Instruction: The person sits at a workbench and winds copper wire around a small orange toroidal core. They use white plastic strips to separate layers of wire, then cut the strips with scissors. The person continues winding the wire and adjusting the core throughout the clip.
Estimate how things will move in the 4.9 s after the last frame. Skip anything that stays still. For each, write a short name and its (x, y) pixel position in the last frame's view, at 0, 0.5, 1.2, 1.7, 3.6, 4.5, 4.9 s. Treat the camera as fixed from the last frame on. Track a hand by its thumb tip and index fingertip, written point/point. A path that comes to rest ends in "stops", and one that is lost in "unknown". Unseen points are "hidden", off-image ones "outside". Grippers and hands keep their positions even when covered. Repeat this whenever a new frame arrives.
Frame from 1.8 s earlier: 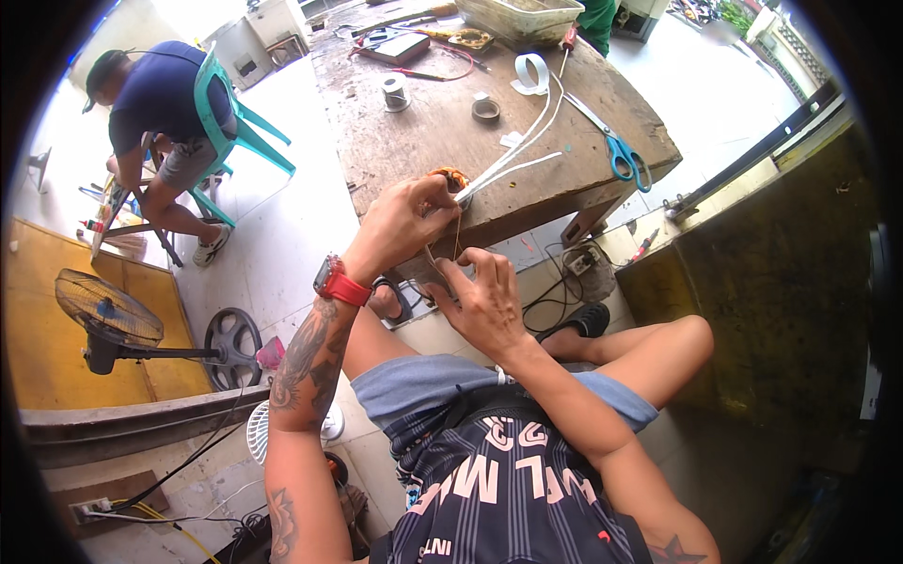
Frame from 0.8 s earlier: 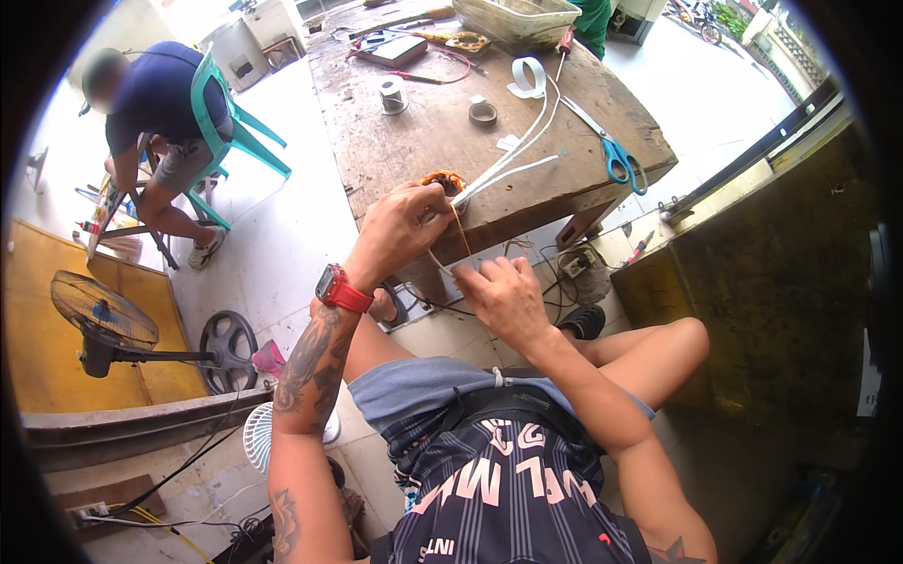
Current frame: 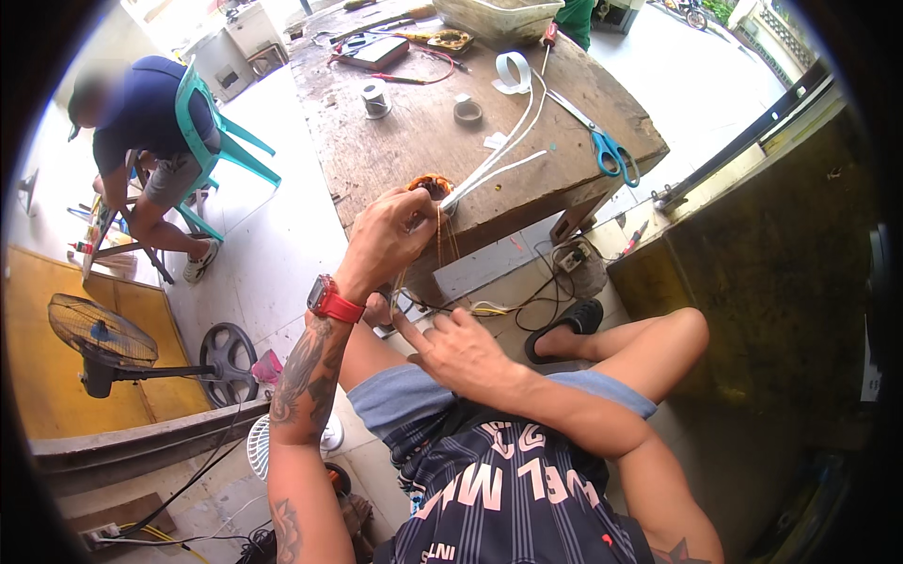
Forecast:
bunch of white plastic strips: (499, 154) (499, 156) (501, 155) (504, 164) (502, 155) (520, 178) (528, 182)
thin copper wire strand: (446, 243) (447, 240) (456, 256) (532, 296) (453, 240) hidden hidden
right hand: (421, 354)/(408, 318) (393, 432)/(375, 402) (488, 307)/(482, 306) (659, 417)/(657, 438) (453, 239)/(459, 260) (451, 210)/(448, 216) (606, 194)/(611, 185)

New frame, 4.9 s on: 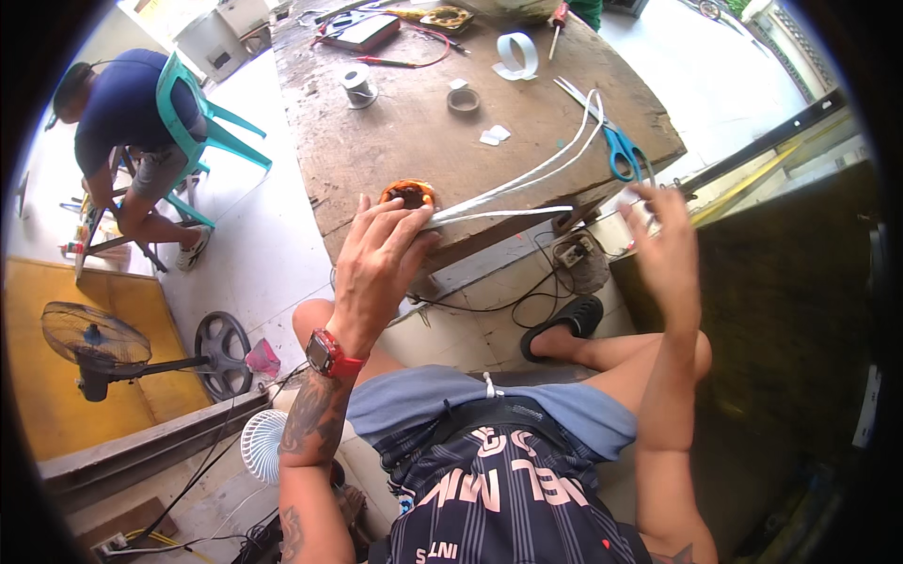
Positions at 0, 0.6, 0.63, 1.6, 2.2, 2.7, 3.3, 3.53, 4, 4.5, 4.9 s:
orange wire-wound toroidal core: (409, 197) (412, 198) (411, 197) (417, 200) (416, 204) (420, 212) (420, 212) (420, 212) (420, 212) (420, 212) (409, 212)
bunch of white plastic strips: (529, 188) (538, 190) (543, 191) (538, 198) (529, 189) (551, 189) (542, 178) (544, 178) (570, 104) (494, 109) (494, 109)
blue-handled scissors: (607, 127) (630, 144) (642, 148) (504, 278) (479, 268) (481, 264) (470, 247) (470, 248) (500, 245) (571, 112) (572, 109)
left hand: (431, 238)/(424, 216) (430, 231)/(425, 211) (430, 230)/(425, 210) (429, 234)/(410, 205) (434, 222)/(400, 175) (479, 217)/(477, 196) (470, 206)/(466, 191) (471, 207)/(468, 190) (472, 143)/(470, 131) (427, 196)/(417, 168) (404, 251)/(400, 233)
right hand: (617, 204)/(624, 191) (661, 179)/(667, 153) (669, 183)/(674, 154) (481, 325)/(513, 291) (458, 304)/(486, 291) (461, 301)/(486, 292) (442, 295)/(479, 259) (441, 296)/(479, 265) (485, 285)/(512, 259) (597, 135)/(589, 107) (435, 246)/(414, 221)

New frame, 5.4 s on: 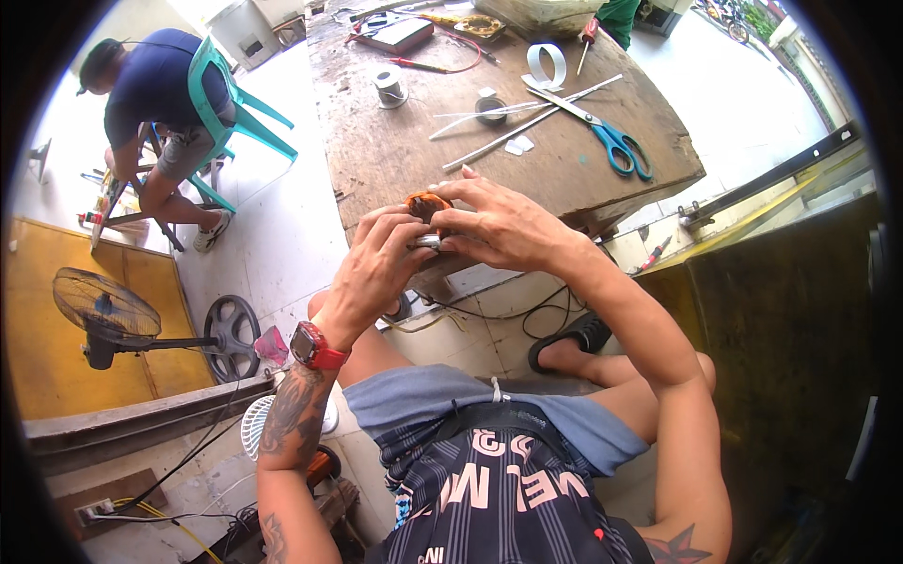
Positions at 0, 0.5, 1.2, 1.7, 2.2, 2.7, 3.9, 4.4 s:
thin copper wire strand: hidden hidden (445, 262) (438, 252) (439, 247) (641, 314) (453, 246) (480, 284)
left hand: (425, 255)/(422, 233) (425, 251)/(426, 230) (440, 235)/(429, 227) (438, 230)/(433, 220) (440, 225)/(431, 216) (441, 231)/(434, 224) (427, 242)/(425, 231) (435, 242)/(430, 230)
right hand: (449, 246)/(437, 222) (444, 241)/(439, 217) (436, 286)/(454, 261) (427, 273)/(438, 251) (419, 271)/(432, 259) (825, 418)/(815, 431) (464, 260)/(471, 253) (530, 340)/(540, 290)

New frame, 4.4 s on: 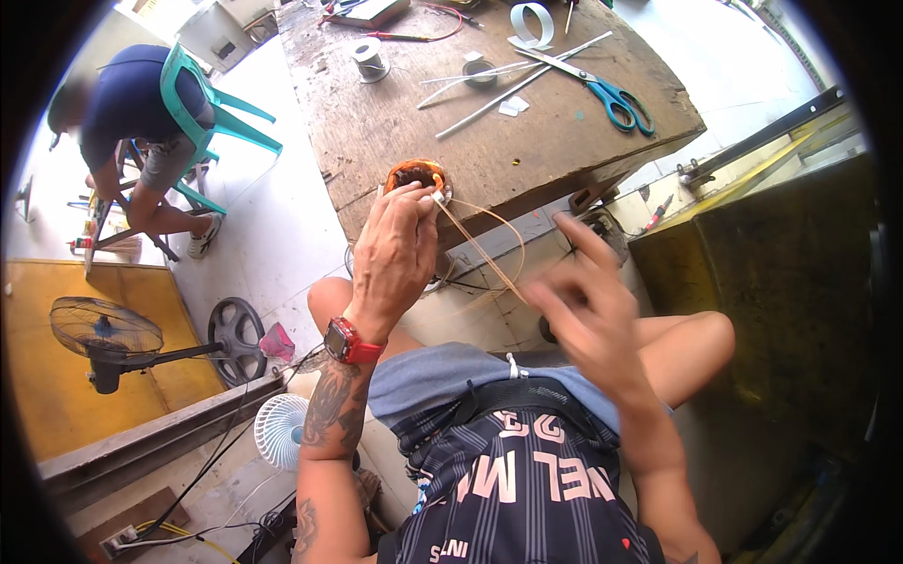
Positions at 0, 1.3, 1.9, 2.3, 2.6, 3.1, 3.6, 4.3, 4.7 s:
thin copper wire strand: (487, 254) (452, 243) (512, 253) (490, 222) (506, 221) (524, 218) (477, 247) (465, 260) (609, 282)
left hand: (434, 214)/(428, 202) (433, 211)/(428, 198) (441, 213)/(428, 204) (431, 213)/(433, 205) (435, 208)/(445, 198) (429, 214)/(428, 208) (428, 223)/(422, 212) (431, 224)/(426, 215) (434, 219)/(433, 208)
right hand: (545, 310)/(552, 255) (490, 253)/(483, 284) (462, 234)/(468, 258) (540, 170)/(520, 158) unknown

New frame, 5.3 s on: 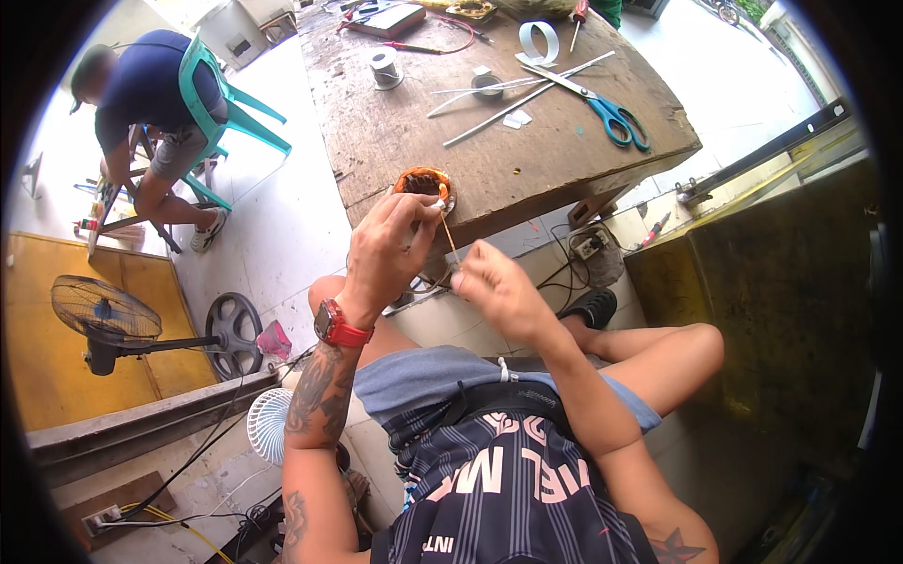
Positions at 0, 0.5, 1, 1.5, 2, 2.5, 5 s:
thin copper wire strand: (450, 237) (458, 237) (574, 230) (652, 290) (495, 218) (482, 229) (441, 224)
left hand: (435, 219)/(429, 210) (434, 219)/(430, 211) (405, 191)/(399, 177) (412, 173)/(402, 158) (405, 147)/(409, 157) (431, 161)/(415, 174) (424, 224)/(422, 214)
right hand: (452, 274)/(460, 286) (479, 250)/(475, 270) (738, 286)/(727, 289) unknown

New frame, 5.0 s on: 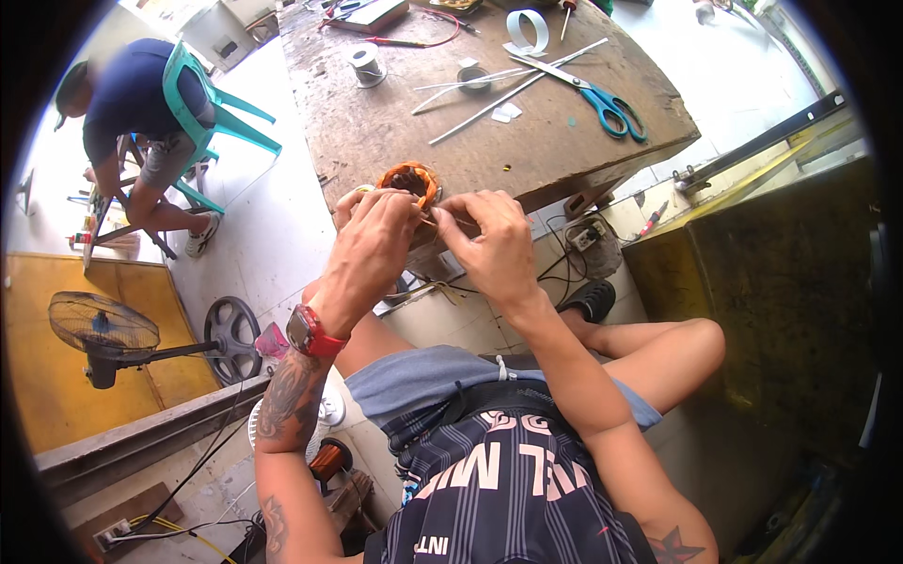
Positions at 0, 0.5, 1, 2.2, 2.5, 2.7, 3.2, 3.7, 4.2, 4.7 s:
thin copper wire strand: (429, 221) (506, 200) (548, 295) (647, 257) (675, 246) (465, 219) (434, 215) (493, 187) (556, 219) (639, 271)
left hand: (412, 221)/(410, 212) (420, 208)/(412, 199) (411, 210)/(417, 205) (431, 220)/(421, 208) (436, 212)/(421, 204) (418, 217)/(416, 212) (421, 218)/(419, 213) (432, 210)/(430, 206) (427, 210)/(424, 201) (422, 210)/(421, 208)
right hand: (452, 213)/(460, 205) (620, 248)/(631, 198) (695, 166)/(692, 163) unknown

